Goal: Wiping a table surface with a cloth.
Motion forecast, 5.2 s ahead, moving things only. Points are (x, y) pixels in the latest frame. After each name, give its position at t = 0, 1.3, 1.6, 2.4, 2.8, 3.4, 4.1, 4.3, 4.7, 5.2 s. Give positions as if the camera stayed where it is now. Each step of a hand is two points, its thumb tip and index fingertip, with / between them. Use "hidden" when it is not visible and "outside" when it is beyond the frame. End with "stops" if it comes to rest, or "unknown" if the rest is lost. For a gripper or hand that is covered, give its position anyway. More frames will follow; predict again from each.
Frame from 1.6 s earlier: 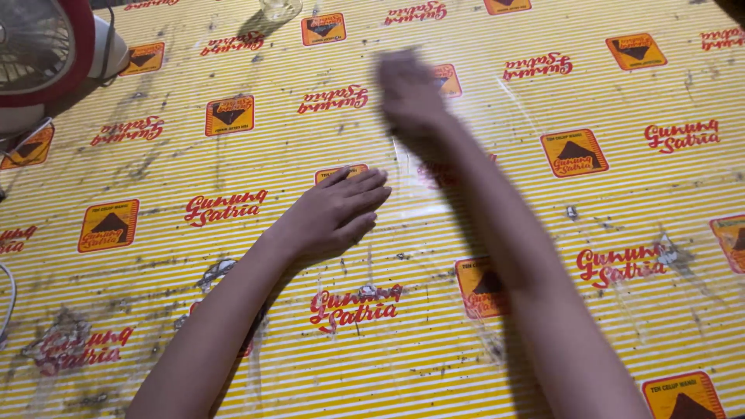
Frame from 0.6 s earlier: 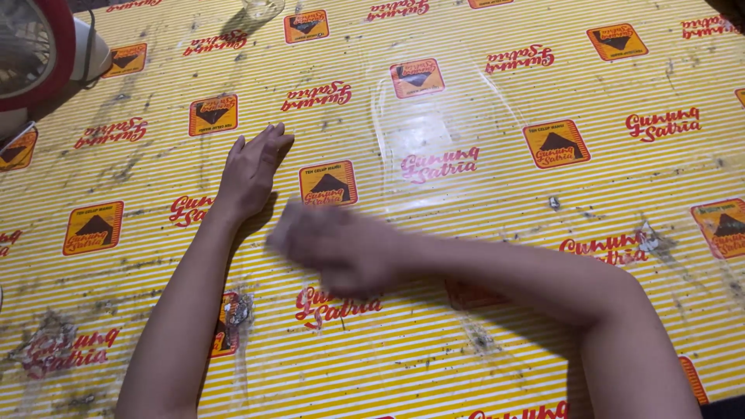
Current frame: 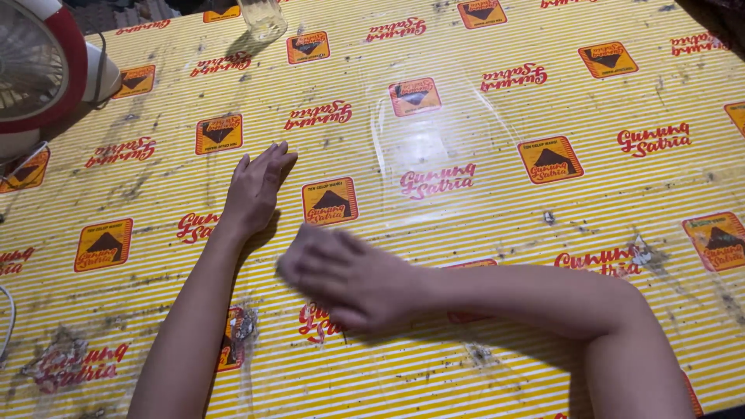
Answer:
gray-brown cloth: (307, 256) (342, 197) (490, 88) (356, 169) (379, 161) (384, 131) (256, 177) (235, 212) (561, 74) (388, 91)
left hand: (277, 162)/(295, 153) (282, 167)/(294, 156) (281, 167)/(294, 155) (284, 166)/(295, 153) (285, 166)/(296, 153) (279, 162)/(288, 146) (169, 142)/(212, 118) (167, 144)/(227, 136) (232, 154)/(247, 149) (188, 147)/(229, 140)
right hand: (338, 307)/(299, 261) (357, 246)/(330, 204) (457, 113)/(470, 77) (364, 210)/(343, 178) (377, 210)/(364, 171) (387, 169)/(371, 131) (258, 221)/(247, 175) (250, 258)/(220, 216) (526, 85)/(557, 53) (366, 111)/(379, 77)

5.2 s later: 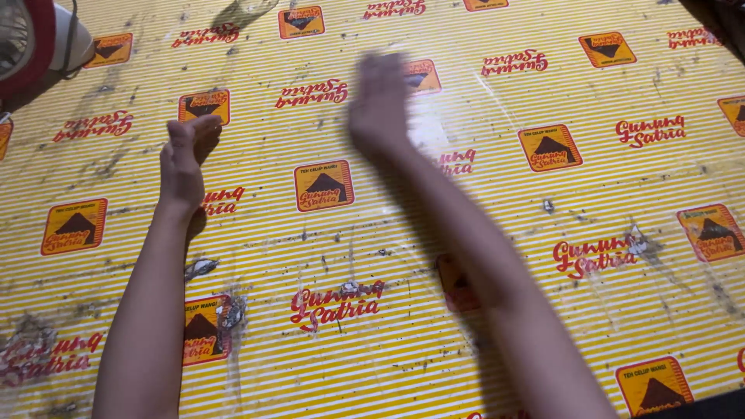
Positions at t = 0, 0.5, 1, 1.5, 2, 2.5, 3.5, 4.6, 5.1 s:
gray-brown cloth: (382, 74) (337, 91) (615, 87) (210, 237) (549, 112) (436, 159) (522, 110) (408, 174) (493, 122)
right hand: (359, 95)/(373, 59) (332, 113)/(322, 82) (565, 93)/(603, 59) (222, 290)/(198, 236) (516, 141)/(528, 100) (429, 204)/(421, 159) (489, 147)/(499, 108) (411, 226)/(399, 177) (463, 158)/(477, 119)

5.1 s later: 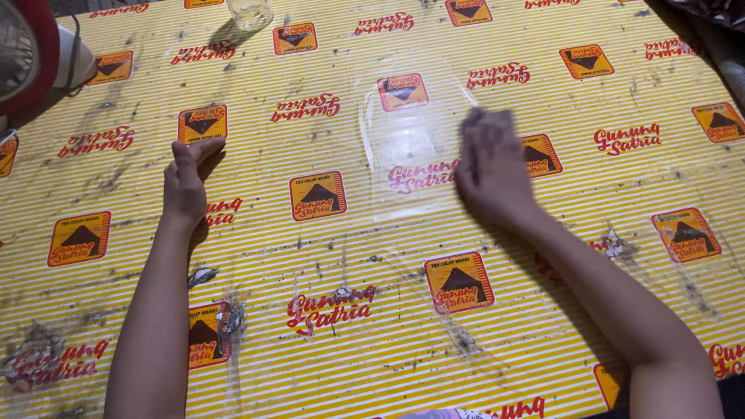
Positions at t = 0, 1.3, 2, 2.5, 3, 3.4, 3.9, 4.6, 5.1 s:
gray-brown cloth: (487, 130) (422, 174) (548, 107) (347, 258) (559, 102) (467, 94) (250, 146) (558, 91) (223, 179)
right hand: (458, 165)/(471, 127) (413, 227)/(404, 183) (505, 135)/(523, 99) (378, 306)/(347, 263) (514, 123)/(532, 84) (437, 112)/(455, 76) (253, 183)/(237, 146) (521, 105)/(553, 68) (219, 229)/(209, 184)

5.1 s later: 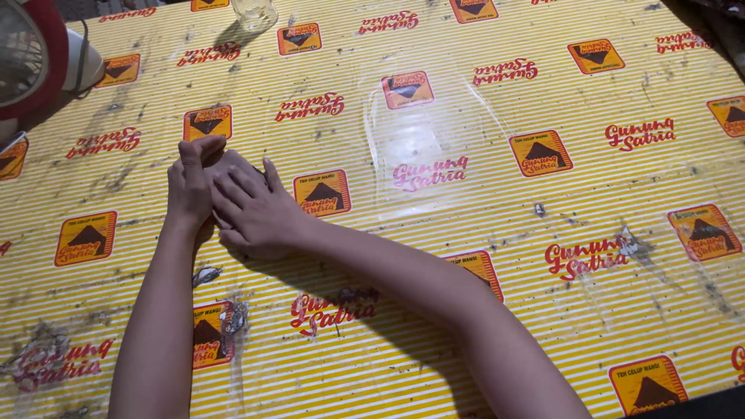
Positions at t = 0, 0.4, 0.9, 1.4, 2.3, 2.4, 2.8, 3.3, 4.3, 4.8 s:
gray-brown cloth: (229, 177) (449, 77) (540, 81) (304, 216) (407, 123) (347, 168) (312, 207) (310, 208) (488, 112) (577, 107)
right hand: (226, 226)/(215, 182) (431, 96)/(436, 62) (503, 100)/(527, 65) (325, 258)/(295, 219) (396, 161)/(388, 116) (351, 213)/(332, 173) (327, 258)/(300, 217) (329, 256)/(299, 214) (467, 144)/(479, 105) (532, 129)/(563, 89)

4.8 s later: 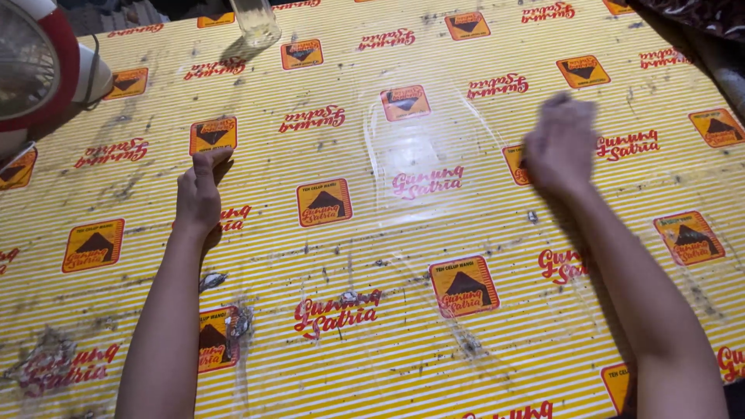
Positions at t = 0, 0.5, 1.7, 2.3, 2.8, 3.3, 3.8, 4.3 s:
gray-brown cloth: (567, 119) (350, 263) (424, 157) (411, 165) (449, 136) (552, 108) (552, 109) (546, 110)
right hand: (525, 139)/(553, 101) (380, 313)/(347, 274) (418, 197)/(418, 156) (404, 213)/(401, 169) (433, 174)/(441, 131) (512, 126)/(540, 96) (513, 127)/(539, 98) (508, 130)/(534, 100)

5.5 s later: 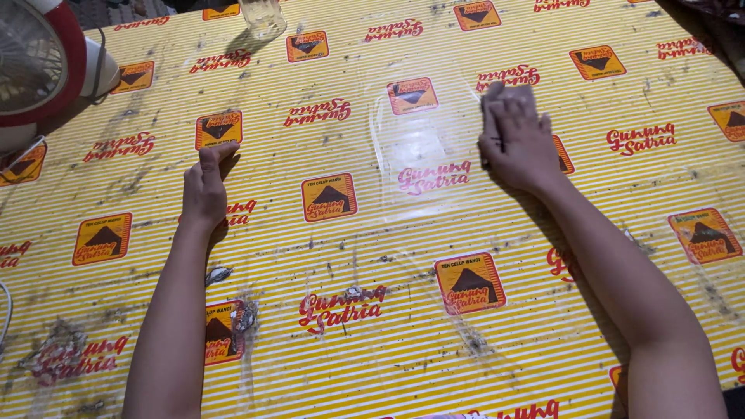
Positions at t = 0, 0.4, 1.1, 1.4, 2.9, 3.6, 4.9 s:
gray-brown cloth: (508, 108) (515, 104) (411, 177) (596, 97) (522, 102) (529, 110) (456, 133)
right hand: (475, 143)/(489, 105) (482, 136)/(501, 99) (420, 221)/(405, 182) (550, 115)/(574, 84) (498, 131)/(510, 94) (496, 137)/(510, 111) (440, 182)/(444, 141)

